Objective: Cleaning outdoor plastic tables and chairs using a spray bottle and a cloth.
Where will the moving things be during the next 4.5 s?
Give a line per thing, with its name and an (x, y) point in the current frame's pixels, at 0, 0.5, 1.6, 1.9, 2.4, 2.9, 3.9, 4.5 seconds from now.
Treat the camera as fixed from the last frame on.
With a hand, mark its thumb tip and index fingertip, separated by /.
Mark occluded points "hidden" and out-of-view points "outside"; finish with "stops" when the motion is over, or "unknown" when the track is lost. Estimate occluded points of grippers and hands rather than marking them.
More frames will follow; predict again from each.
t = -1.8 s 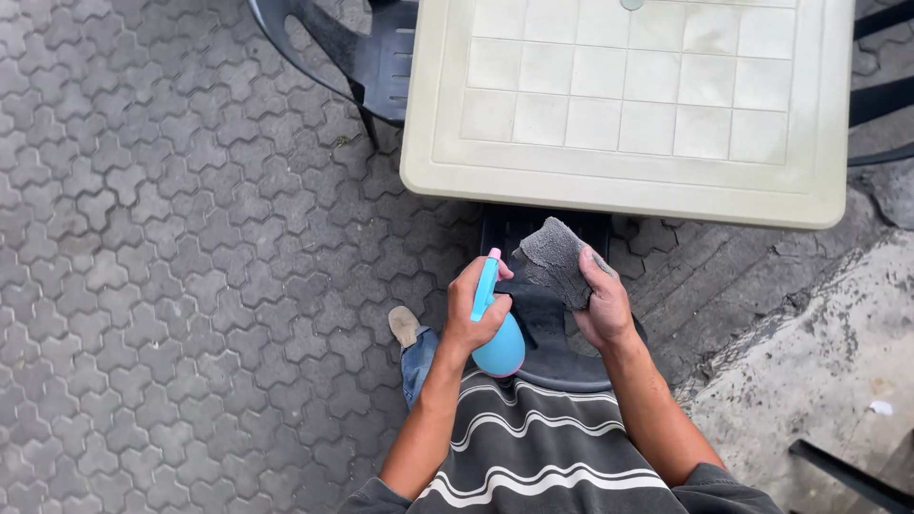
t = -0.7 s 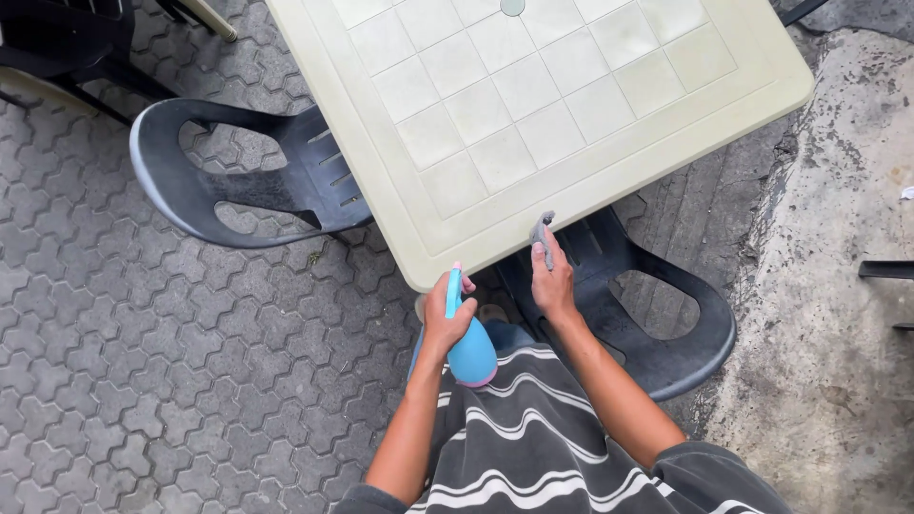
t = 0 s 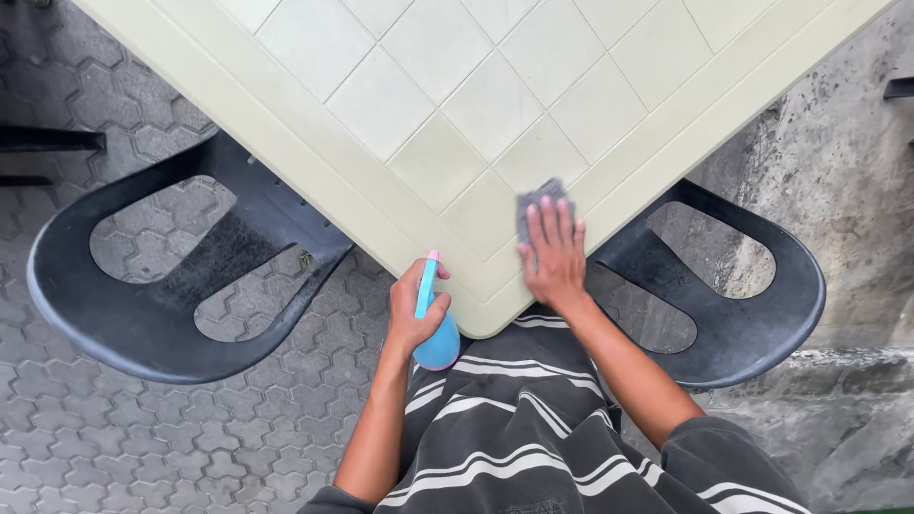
blue spray bottle with pink nozzle: (434, 326) (463, 285) (561, 185) (538, 215) (476, 274) (474, 285) stops
grey cleaning cloth: (543, 208) (596, 178) (690, 21) outside (542, 223) (556, 352) (725, 502) (774, 414)
left hand: (441, 295)/(441, 273) (480, 247)/(484, 221) (589, 119)/(588, 95) (549, 158)/(547, 132) (496, 281)/(491, 243) (517, 339)/(466, 300) (722, 503)/(728, 478) (759, 418)/(786, 394)
right hand: (523, 246)/(533, 207) (565, 214)/(585, 175) (646, 71)/(678, 17) (487, 72)/(490, 6) (578, 194)/(532, 200) (589, 344)/(562, 325) (741, 505)/(731, 481) (782, 412)/(774, 395)

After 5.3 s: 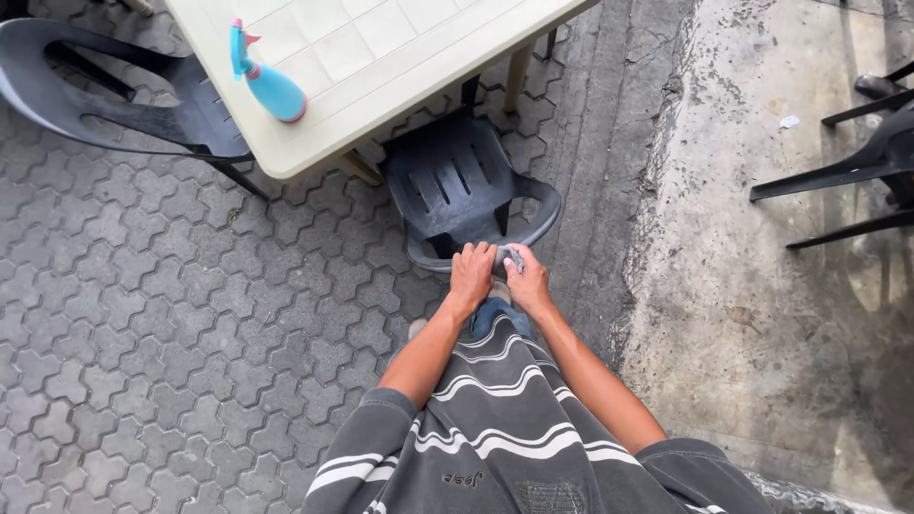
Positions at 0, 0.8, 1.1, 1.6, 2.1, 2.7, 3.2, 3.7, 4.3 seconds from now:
blue spray bottle with pink nozzle: (269, 86) (269, 86) (269, 86) (269, 86) (269, 86) (269, 86) (269, 86) (281, 80) (323, 62)
grey cleaning cloth: (508, 261) (428, 393) (481, 379) (641, 345) (649, 210) (532, 21) (373, 28) (279, 6) (290, 15)
black plastic chair: (466, 197) (435, 287) stops
left hand: (486, 272)/(491, 255) (403, 395)/(410, 380) (466, 388)/(473, 364) (638, 330)/(629, 305) (670, 216)/(660, 198) (549, 63)/(535, 29) (360, 89)/(349, 90) (280, 45)/(236, 41) (297, 28)/(268, 12)
right hand: (510, 258)/(513, 242) (430, 381)/(426, 374) (493, 375)/(486, 367) (683, 340)/(641, 319) (676, 199)/(636, 202) (544, 28)/(526, 26) outside/(354, 30) outside/(269, 15) outside/(282, 19)

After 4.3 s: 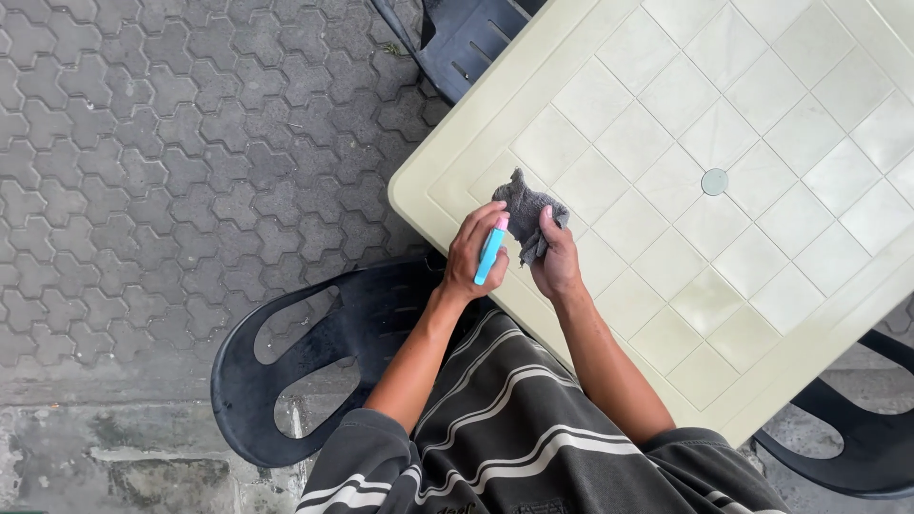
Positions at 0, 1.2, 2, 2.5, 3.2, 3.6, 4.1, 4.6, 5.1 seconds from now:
blue spray bottle with pink nozzle: (490, 254) (519, 454) (510, 449) (467, 422) (432, 382) (423, 386) (414, 403) (414, 408) (418, 395)
grey cleaning cloth: (527, 214) (482, 430) (471, 438) (429, 359) (427, 329) (397, 349) (379, 365) (377, 367) (369, 328)
left hand: (501, 247)/(506, 215) (481, 452)/(473, 446) (466, 460)/(466, 456) (433, 417)/(427, 411) (411, 371)/(403, 363) (401, 379)/(393, 370) (390, 398)/(382, 392) (391, 403)/(383, 394) (397, 389)/(387, 380)
right hand: (551, 207)/(523, 201) (479, 435)/(482, 435) (467, 445)/(475, 439) (428, 365)/(433, 358) (439, 346)/(421, 332) (422, 367)/(396, 352) (391, 370)/(375, 354) (401, 377)/(373, 360) (378, 347)/(368, 322)

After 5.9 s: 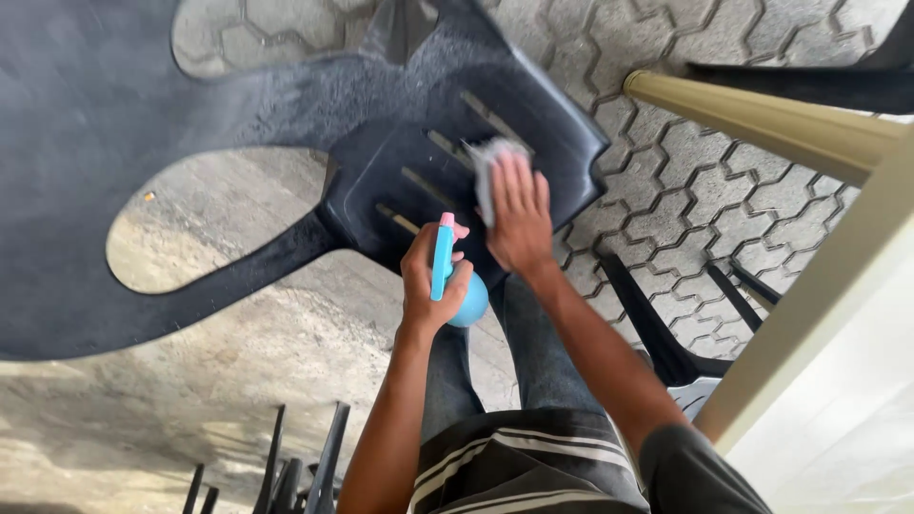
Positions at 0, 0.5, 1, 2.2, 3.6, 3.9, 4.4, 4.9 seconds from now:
blue spray bottle with pink nozzle: (457, 283) (398, 234) (349, 243) (384, 353) (174, 341) (134, 382) (80, 432) outside
grey cleaning cloth: (497, 171) (415, 60) (366, 134) (419, 193) (285, 169) (258, 146) (226, 165) (29, 247)
black plastic chair: (364, 150) (364, 150) (364, 150) (364, 150) (288, 159) (259, 158) (204, 198) (187, 196)
left hand: (462, 260)/(463, 230) (400, 216)/(401, 186) (348, 218)/(349, 187) (357, 311)/(351, 308) (181, 326)/(165, 282) (141, 371)/(126, 323) (83, 405)/(46, 349) outside
right hand: (483, 212)/(497, 161) (385, 118)/(410, 60) (377, 190)/(374, 125) (430, 205)/(418, 206) (272, 197)/(268, 189) (247, 146)/(216, 139) (254, 237)/(233, 170) (84, 329)/outside

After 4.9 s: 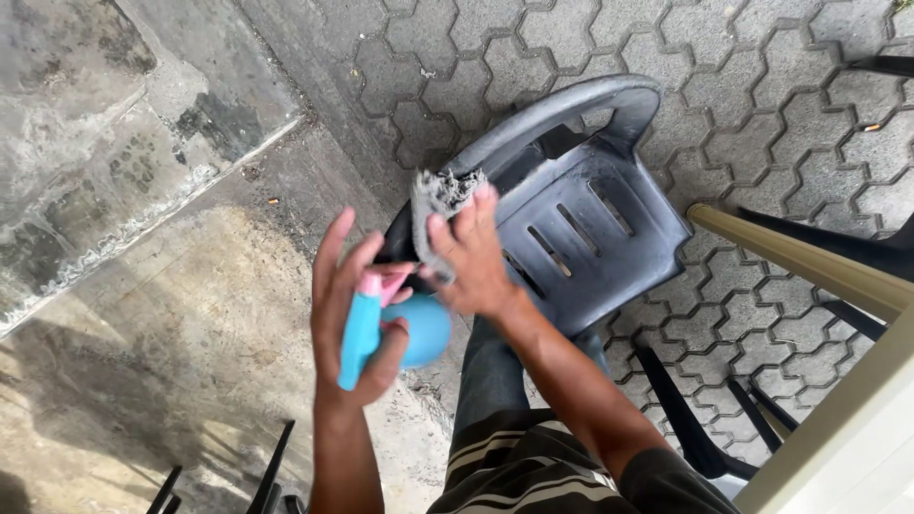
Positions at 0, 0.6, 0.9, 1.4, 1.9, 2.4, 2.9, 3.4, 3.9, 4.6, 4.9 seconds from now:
blue spray bottle with pink nozzle: (400, 330) (394, 340) (409, 338) (492, 254) (608, 136) (619, 143) (539, 242) (400, 334) (368, 392) (327, 367) (343, 349)
grey cleaning cloth: (444, 211) (463, 156) (584, 107) (639, 77) (606, 74) (601, 131) (580, 144) (494, 183) (405, 293) (446, 211) (396, 293)
black plastic chair: (550, 207) (548, 206) (557, 201) (574, 185) (552, 185) (552, 185) (552, 185) (543, 195) (536, 230) (529, 228) (528, 227)
left hand: (395, 311)/(377, 249) (399, 312)/(380, 236) (416, 313)/(393, 225) (487, 223)/(446, 116) (601, 120)/outside (619, 128)/(643, 48) (548, 237)/(557, 189) (397, 323)/(351, 264) (386, 362)/(367, 307) (340, 358)/(368, 275) (347, 353)/(366, 274)
right hand: (420, 267)/(435, 219) (435, 243)/(479, 152) (505, 160)/(562, 108) (582, 101)/(652, 78) (565, 116)/(615, 69) (573, 164)/(605, 123) (592, 151)/(578, 141) (488, 191)/(458, 184) (399, 356)/(399, 290) (414, 254)/(420, 205) (391, 340)/(401, 280)

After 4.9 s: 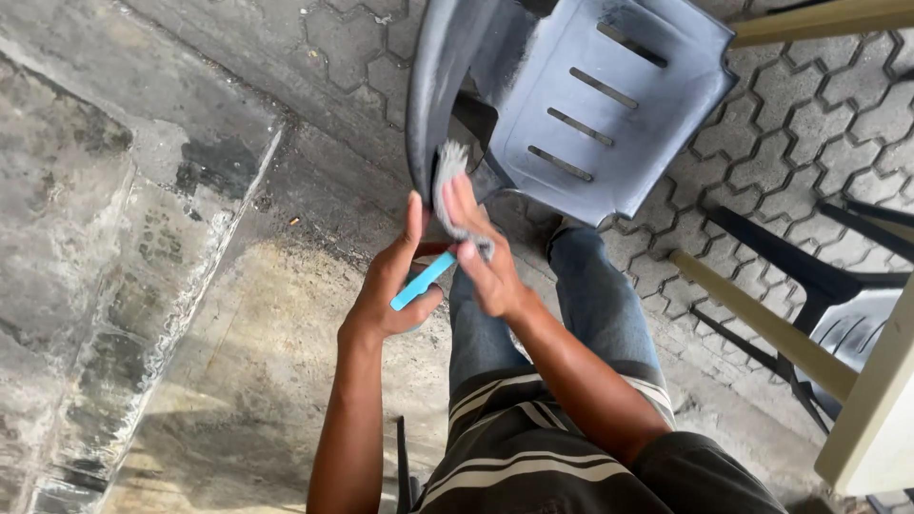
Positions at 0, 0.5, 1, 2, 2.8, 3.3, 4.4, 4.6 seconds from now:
blue spray bottle with pink nozzle: (424, 283) (467, 266) (492, 245) (685, 202) (667, 208) (647, 205) (605, 205) (567, 221)
grey cleaning cloth: (454, 197) (481, 168) (500, 152) (692, 143) (660, 178) (668, 137) (610, 161) (585, 177)
black plastic chair: (557, 93) (520, 111) (505, 111) (545, 61) (516, 81) (501, 83) (450, 113) (420, 121)
left hand: (429, 287)/(414, 194) (477, 263)/(454, 199) (497, 239)/(481, 184) (697, 182)/(702, 151) (679, 190)/(680, 171) (664, 177)/(654, 165) (623, 184)/(606, 130) (589, 205)/(574, 156)
right hand: (471, 244)/(452, 187) (497, 195)/(478, 170) (501, 174)/(496, 155) (697, 145)/(671, 154) (656, 187)/(653, 179) (668, 147)/(656, 140) (612, 176)/(596, 167) (580, 203)/(572, 193)

